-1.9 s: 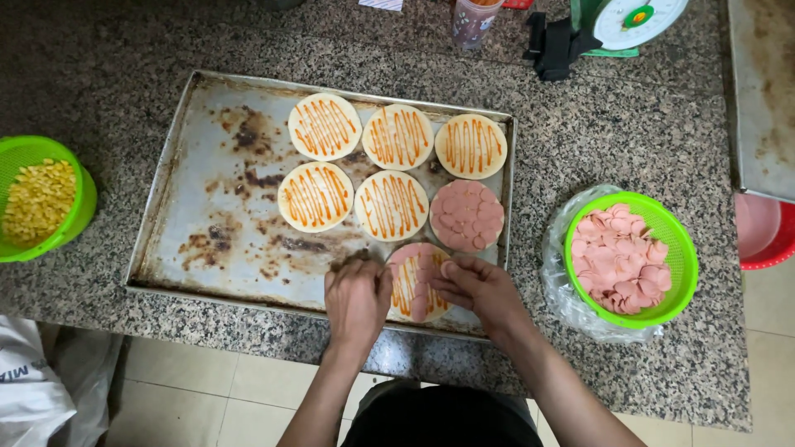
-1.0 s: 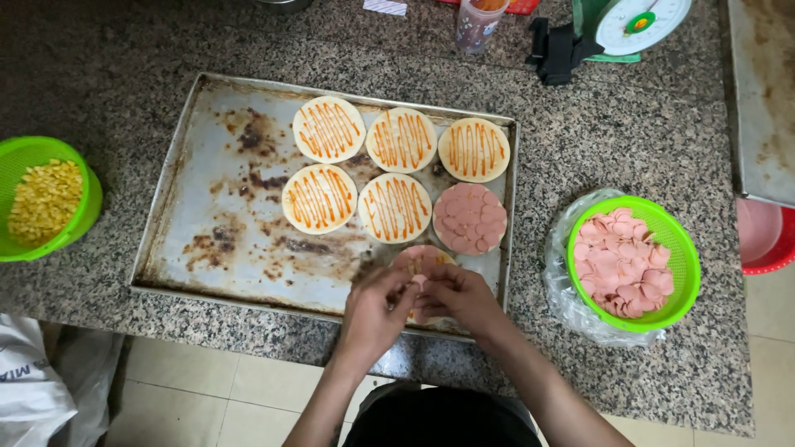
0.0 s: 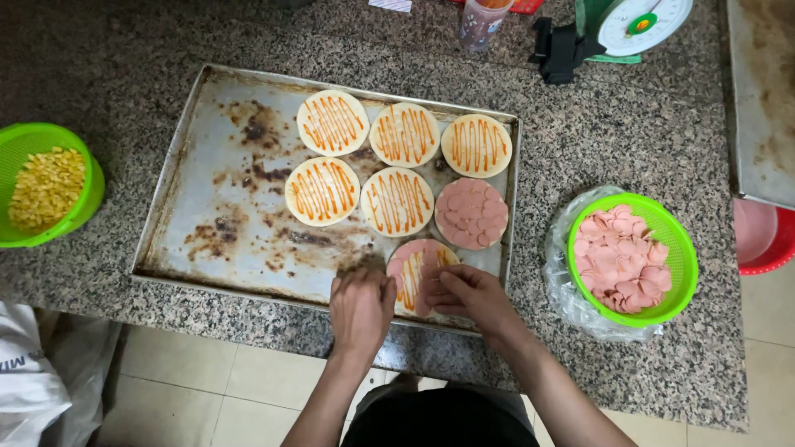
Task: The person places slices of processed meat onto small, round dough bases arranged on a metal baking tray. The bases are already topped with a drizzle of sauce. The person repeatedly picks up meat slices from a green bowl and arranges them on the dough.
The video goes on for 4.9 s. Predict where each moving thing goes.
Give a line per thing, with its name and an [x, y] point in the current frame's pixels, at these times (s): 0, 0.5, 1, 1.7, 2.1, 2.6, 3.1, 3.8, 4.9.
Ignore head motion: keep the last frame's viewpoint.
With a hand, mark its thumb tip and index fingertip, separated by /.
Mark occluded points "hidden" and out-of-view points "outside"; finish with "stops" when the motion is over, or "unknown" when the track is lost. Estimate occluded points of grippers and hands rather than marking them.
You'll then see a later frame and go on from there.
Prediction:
small stack of pink meat slices: hidden hidden hidden hidden [626, 252] [558, 264] [477, 292] [459, 307] [450, 309]
left hand: [394, 283]/[385, 290] [421, 275]/[406, 288] [527, 287]/[516, 288] [553, 320]/[545, 312] [542, 304]/[533, 296] [540, 289]/[539, 273] [404, 286]/[397, 292] [401, 299]/[393, 304] [393, 295]/[384, 306]
right hand: [441, 276]/[431, 277] [513, 259]/[503, 255] [599, 286]/[599, 252] [586, 284]/[585, 253] [621, 249]/[618, 240] [569, 258]/[566, 254] [478, 282]/[471, 276] [469, 295]/[455, 296] [456, 305]/[445, 300]

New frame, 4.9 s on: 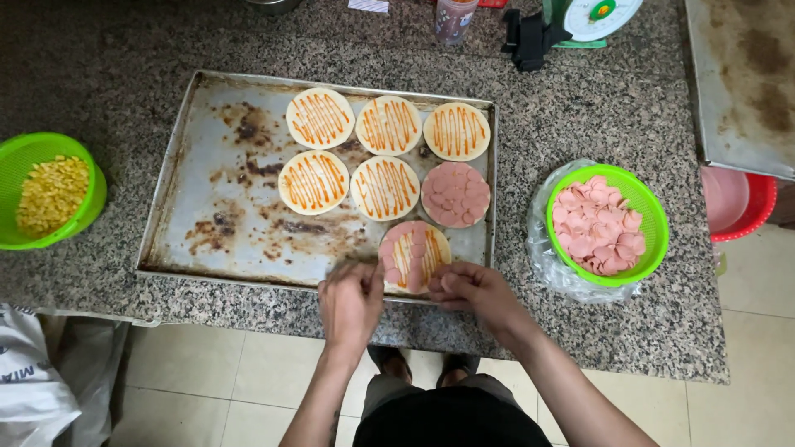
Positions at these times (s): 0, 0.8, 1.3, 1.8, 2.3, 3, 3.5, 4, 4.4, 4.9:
small stack of pink meat slices: [439, 282] [443, 282] [419, 276] [430, 270] [450, 251] [448, 251] [436, 259] [433, 261] [451, 252] [446, 258]
left hand: [384, 271]/[376, 283] [401, 281]/[391, 290] [414, 273]/[414, 263] [427, 269]/[429, 264] [407, 249]/[405, 248] [405, 232]/[398, 238] [429, 254]/[429, 251] [421, 263]/[419, 264] [410, 257]/[406, 259] [404, 251]/[396, 250]
right hand: [443, 277]/[434, 275] [442, 285]/[436, 271] [425, 271]/[417, 267] [430, 262]/[423, 269] [454, 242]/[447, 249] [453, 250]/[443, 252] [437, 258]/[426, 257] [438, 259]/[429, 260] [452, 250]/[447, 252] [448, 257]/[444, 259]

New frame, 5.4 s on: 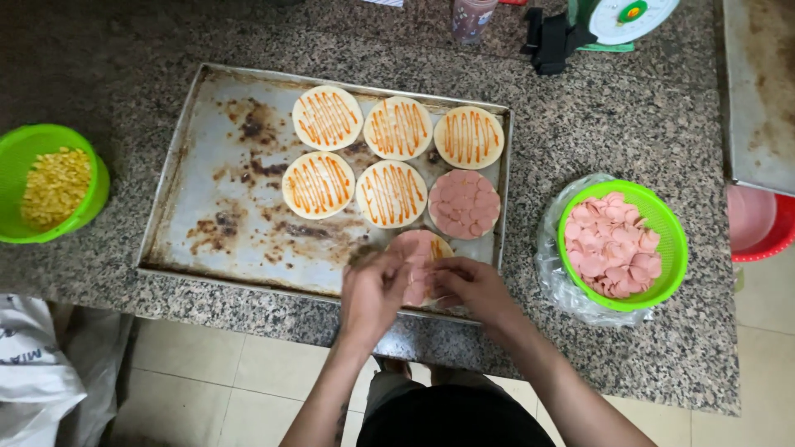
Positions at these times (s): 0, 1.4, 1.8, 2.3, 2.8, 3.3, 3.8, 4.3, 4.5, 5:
few pink meat slices: hidden hidden hidden [642, 262] [612, 252] [560, 262] [506, 247] [465, 253] [458, 259] [443, 267]
left hand: [412, 272]/[405, 274] [471, 281]/[464, 284] [518, 285]/[512, 286] [563, 295]/[557, 296] [605, 281]/[602, 273] [561, 270]/[561, 271] [503, 256]/[492, 266] [386, 253]/[380, 262] [395, 251]/[392, 255] [400, 254]/[392, 256]
right hand: [435, 274]/[432, 267] [620, 276]/[614, 273] [605, 273]/[643, 265] [626, 271]/[624, 255] [616, 255]/[611, 247] [545, 266]/[541, 258] [496, 251]/[495, 249] [468, 249]/[460, 251] [462, 253]/[452, 258] [446, 266]/[442, 270]

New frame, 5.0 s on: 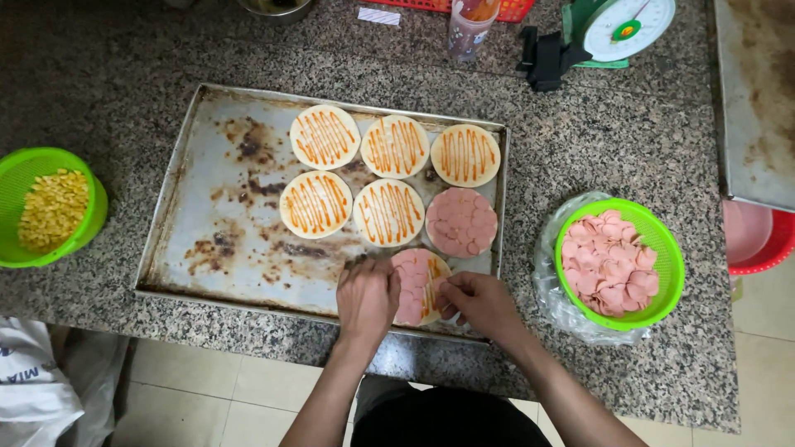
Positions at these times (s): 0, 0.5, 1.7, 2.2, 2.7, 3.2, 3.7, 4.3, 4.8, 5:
few pink meat slices: [441, 287] [422, 287] hidden hidden hidden hidden hidden hidden hidden hidden
left hand: [397, 274]/[390, 276] [422, 286]/[419, 279] [397, 286]/[388, 289] [395, 286]/[384, 296] [400, 286]/[387, 295] [385, 287]/[371, 301] [397, 302]/[406, 290] [401, 307]/[410, 291] [392, 307]/[399, 293] [394, 305]/[399, 294]
right hand: [443, 286]/[440, 289] [427, 288]/[425, 289] [432, 292]/[426, 293] [438, 292]/[432, 290] [453, 294]/[446, 293] [462, 292]/[454, 291] [458, 295]/[450, 295] stops

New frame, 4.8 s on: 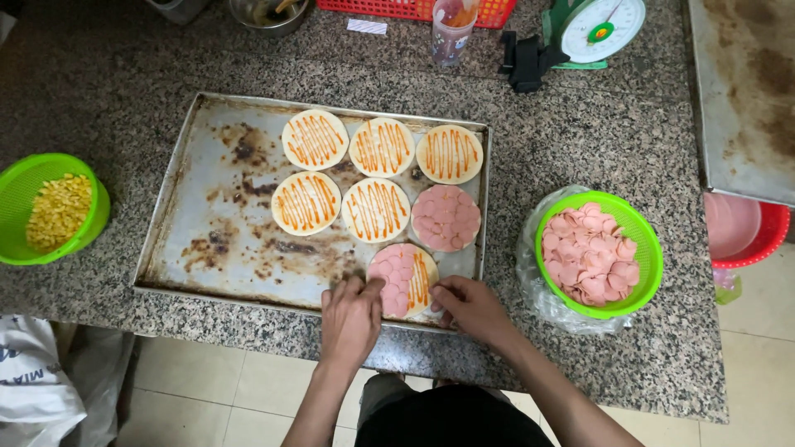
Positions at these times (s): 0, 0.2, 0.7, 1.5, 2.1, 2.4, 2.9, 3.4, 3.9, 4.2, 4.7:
left hand: [377, 301]/[385, 288] [379, 299]/[385, 289] [380, 284]/[392, 264] [557, 399]/[589, 336] outside outside outside outside [465, 311]/[480, 312] [446, 249]/[460, 246] [467, 245]/[473, 232]
right hand: [435, 290]/[430, 293] [437, 288]/[431, 291] [456, 267]/[444, 263] [565, 307]/[579, 280] outside outside outside outside [560, 390]/[575, 377] [603, 288]/[603, 285] [582, 260]/[581, 269]

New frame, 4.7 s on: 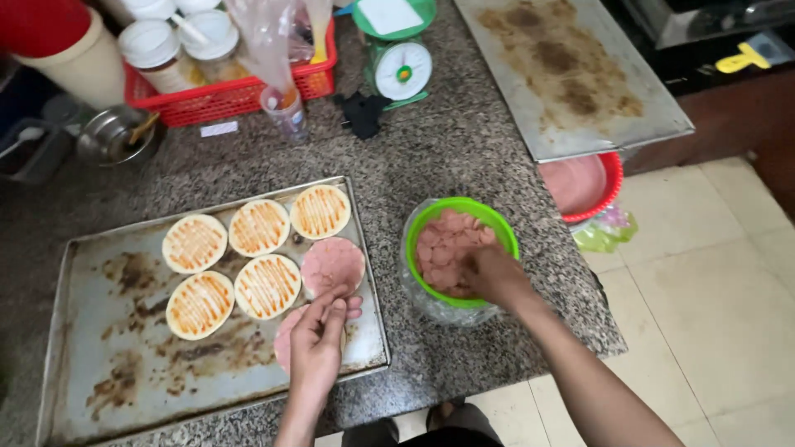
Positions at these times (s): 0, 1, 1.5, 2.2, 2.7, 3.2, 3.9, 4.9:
handful of pink meat slices: [467, 267] [345, 313] [324, 331] [360, 323] [367, 319] [360, 316] [357, 316] [349, 328]
left hand: [340, 303]/[347, 288] [320, 322]/[326, 303] [313, 328]/[313, 330] [338, 322]/[338, 325] [323, 318]/[316, 325] [324, 316]/[315, 325] [317, 335]/[321, 322] [337, 329]/[338, 319]
right hand: [463, 270]/[469, 277] [339, 305]/[329, 299] [326, 337]/[332, 334] [359, 322]/[361, 309] [362, 313]/[364, 309] [354, 310]/[358, 311] [354, 317]/[354, 311] [345, 330]/[345, 322]

